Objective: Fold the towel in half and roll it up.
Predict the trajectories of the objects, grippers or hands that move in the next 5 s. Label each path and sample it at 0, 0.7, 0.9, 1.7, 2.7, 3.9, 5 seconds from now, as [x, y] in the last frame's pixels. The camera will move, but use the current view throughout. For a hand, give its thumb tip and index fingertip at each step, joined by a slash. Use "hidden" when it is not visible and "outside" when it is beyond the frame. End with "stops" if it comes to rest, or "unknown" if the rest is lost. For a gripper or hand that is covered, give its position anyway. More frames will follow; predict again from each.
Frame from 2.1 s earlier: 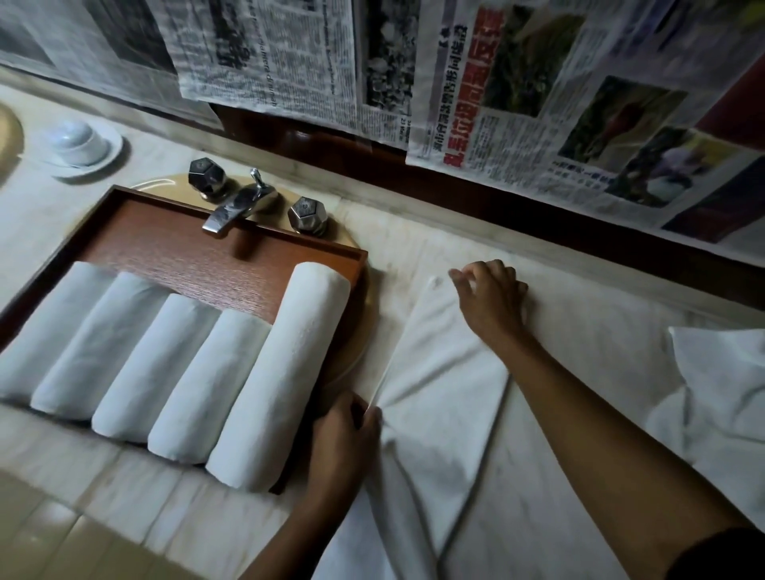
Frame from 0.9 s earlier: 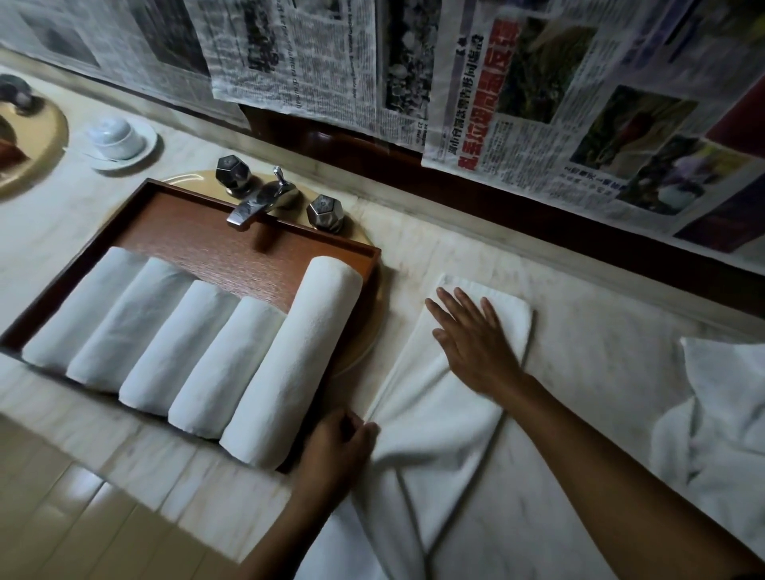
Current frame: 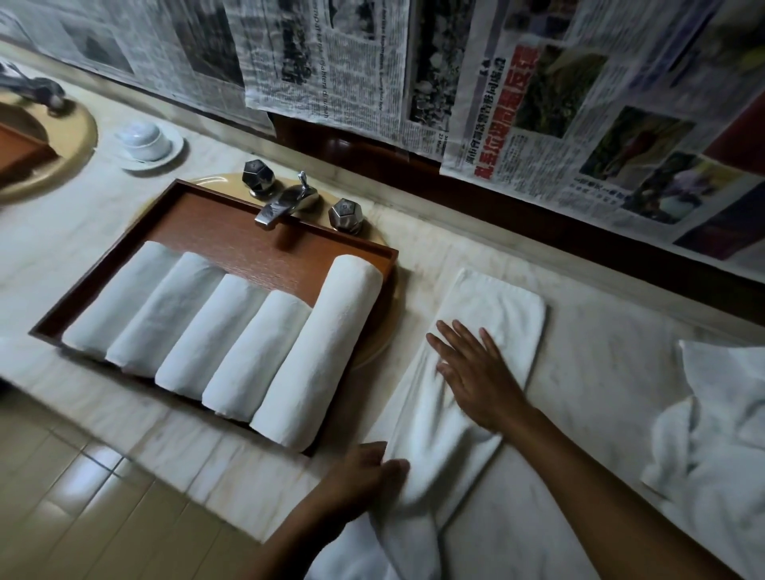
white hand towel: [436, 425] [435, 427] [429, 428] [427, 434] [429, 451] [421, 441] [442, 404]
left hand: [413, 460]/[402, 479] [368, 445]/[357, 463] [384, 455]/[366, 464] [349, 481]/[338, 503] [327, 538]/[318, 572] outside [429, 481]/[417, 426]
right hand: [445, 363]/[434, 333] [441, 365]/[438, 329] [433, 400]/[422, 364] [438, 392]/[425, 357] [427, 413]/[416, 370] [394, 475]/[367, 454] [470, 286]/[473, 261]

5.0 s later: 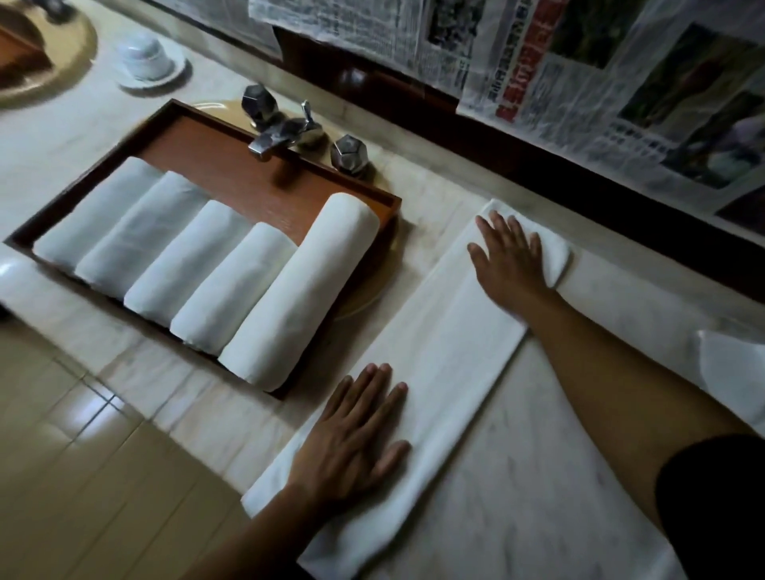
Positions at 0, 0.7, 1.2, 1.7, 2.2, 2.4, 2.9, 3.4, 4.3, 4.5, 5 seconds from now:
white hand towel: [428, 365] [422, 378] [425, 373] [435, 373] [451, 379] [449, 372] [438, 377] [435, 400] [424, 417] [424, 423] [419, 423]
left hand: [401, 439]/[397, 383] [392, 470]/[400, 421] [392, 473]/[399, 417] [399, 481]/[411, 424] [401, 496]/[414, 440] [401, 487]/[414, 431] [398, 487]/[413, 431] [335, 544]/[356, 500] [270, 531]/[309, 535] [277, 507]/[296, 514] [300, 496]/[303, 492]
right hand: [475, 246]/[483, 221] [466, 294]/[468, 267] [450, 298]/[449, 264] [436, 356]/[434, 318] [453, 307]/[455, 272] [457, 280]/[462, 251] [414, 559]/[428, 513] outside/[393, 544] outside outside/[379, 577] outside/[396, 568]

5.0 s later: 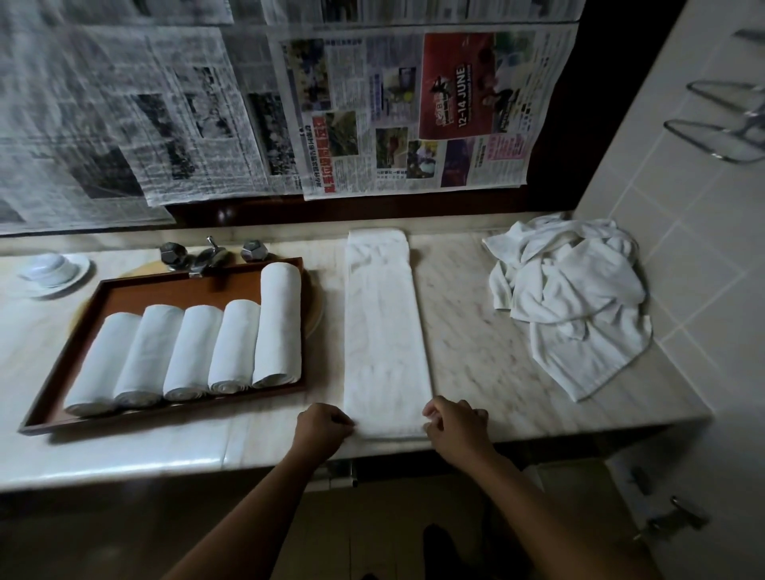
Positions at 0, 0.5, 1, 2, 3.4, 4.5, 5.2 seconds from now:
left hand: [352, 427]/[353, 425] [342, 472]/[357, 453] [334, 453]/[353, 440] [339, 439]/[358, 430] [366, 438]/[368, 410] [353, 433]/[354, 421] [358, 414]/[354, 402]
right hand: [426, 422]/[424, 413] [433, 447]/[413, 438] [435, 433]/[414, 422] [430, 445]/[406, 431] [420, 467]/[394, 410] [424, 428]/[410, 418] [420, 461]/[391, 419]

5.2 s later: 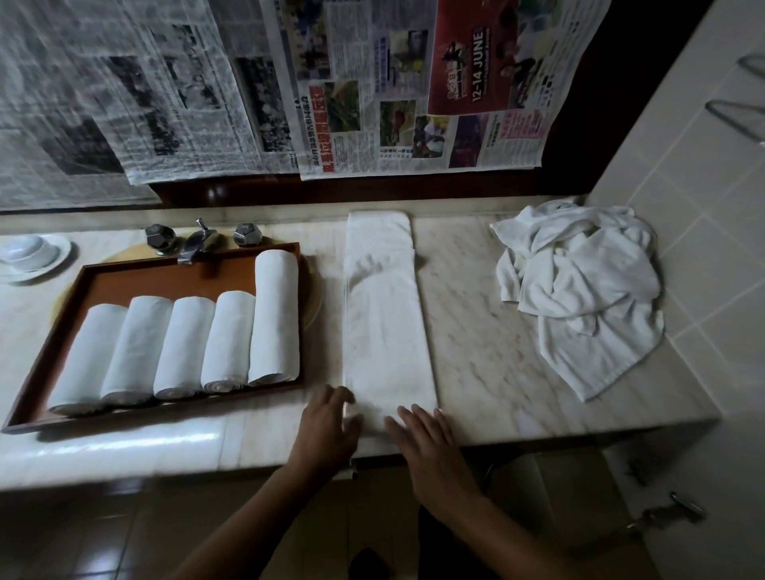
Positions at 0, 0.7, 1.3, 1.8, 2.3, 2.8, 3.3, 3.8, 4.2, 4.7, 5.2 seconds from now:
white hand towel: [386, 325] [386, 324] [387, 328] [387, 324] [387, 322] [387, 338] [386, 333] [385, 327] [384, 322] [386, 347] [384, 343]
left hand: [360, 415]/[355, 402] [356, 408]/[351, 407] [368, 433]/[367, 434] [372, 410]/[359, 407] [362, 436]/[372, 400] [358, 449]/[368, 428] [359, 425]/[355, 414] [369, 433]/[366, 399] [358, 440]/[370, 393] [361, 445]/[364, 421] [358, 426]/[353, 414]
right hand: [423, 463]/[393, 419] [423, 443]/[392, 423] [422, 435]/[392, 418] [418, 457]/[394, 432] [409, 440]/[395, 403] [430, 452]/[416, 426] [425, 423]/[422, 414] [418, 447]/[400, 406] [412, 429]/[398, 388] [420, 438]/[409, 414] [419, 423]/[419, 407]

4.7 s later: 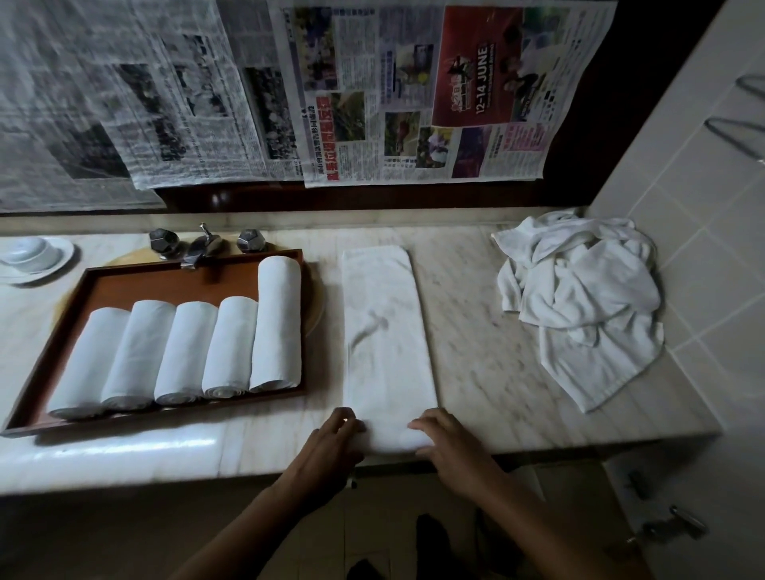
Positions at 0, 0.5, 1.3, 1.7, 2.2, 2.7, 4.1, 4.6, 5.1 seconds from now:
left hand: [362, 454]/[365, 429] [359, 434]/[354, 423] [366, 445]/[357, 413] [363, 451]/[362, 433] [368, 431]/[352, 411] [363, 473]/[371, 415] [370, 463]/[373, 422] [374, 455]/[372, 405] [395, 445]/[378, 404]
right hand: [420, 448]/[410, 423] [420, 433]/[420, 416] [433, 456]/[400, 424] [425, 462]/[404, 430] [418, 472]/[394, 428] [415, 444]/[394, 399] [421, 463]/[396, 424] [425, 445]/[398, 396] [399, 393]/[394, 372]

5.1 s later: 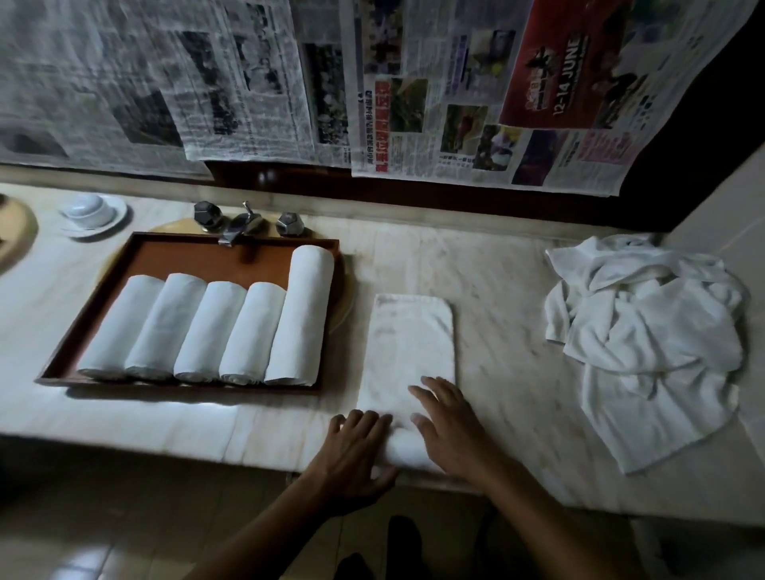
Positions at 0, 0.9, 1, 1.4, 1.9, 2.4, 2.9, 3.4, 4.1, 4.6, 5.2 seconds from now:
white hand towel: [406, 383] [406, 384] [405, 385] [408, 378] [403, 390] [402, 391] [404, 378] [404, 371] [401, 366] [401, 372] [403, 382]
left hand: [402, 469]/[391, 419] [405, 460]/[386, 429] [406, 459]/[387, 428] [408, 456]/[387, 429] [375, 478]/[377, 432] [380, 465]/[375, 423] [383, 427]/[367, 393] [390, 410]/[382, 388] [384, 387]/[379, 389] [384, 397]/[376, 394] [388, 394]/[380, 404]
right hand: [414, 413]/[412, 387] [417, 340]/[425, 318] [422, 325]/[431, 305] [436, 390]/[427, 372] [446, 476]/[416, 433] [427, 451]/[420, 420] [419, 464]/[407, 416] [403, 441]/[403, 392] [404, 420]/[407, 389] [407, 438]/[410, 398] [420, 445]/[410, 405]

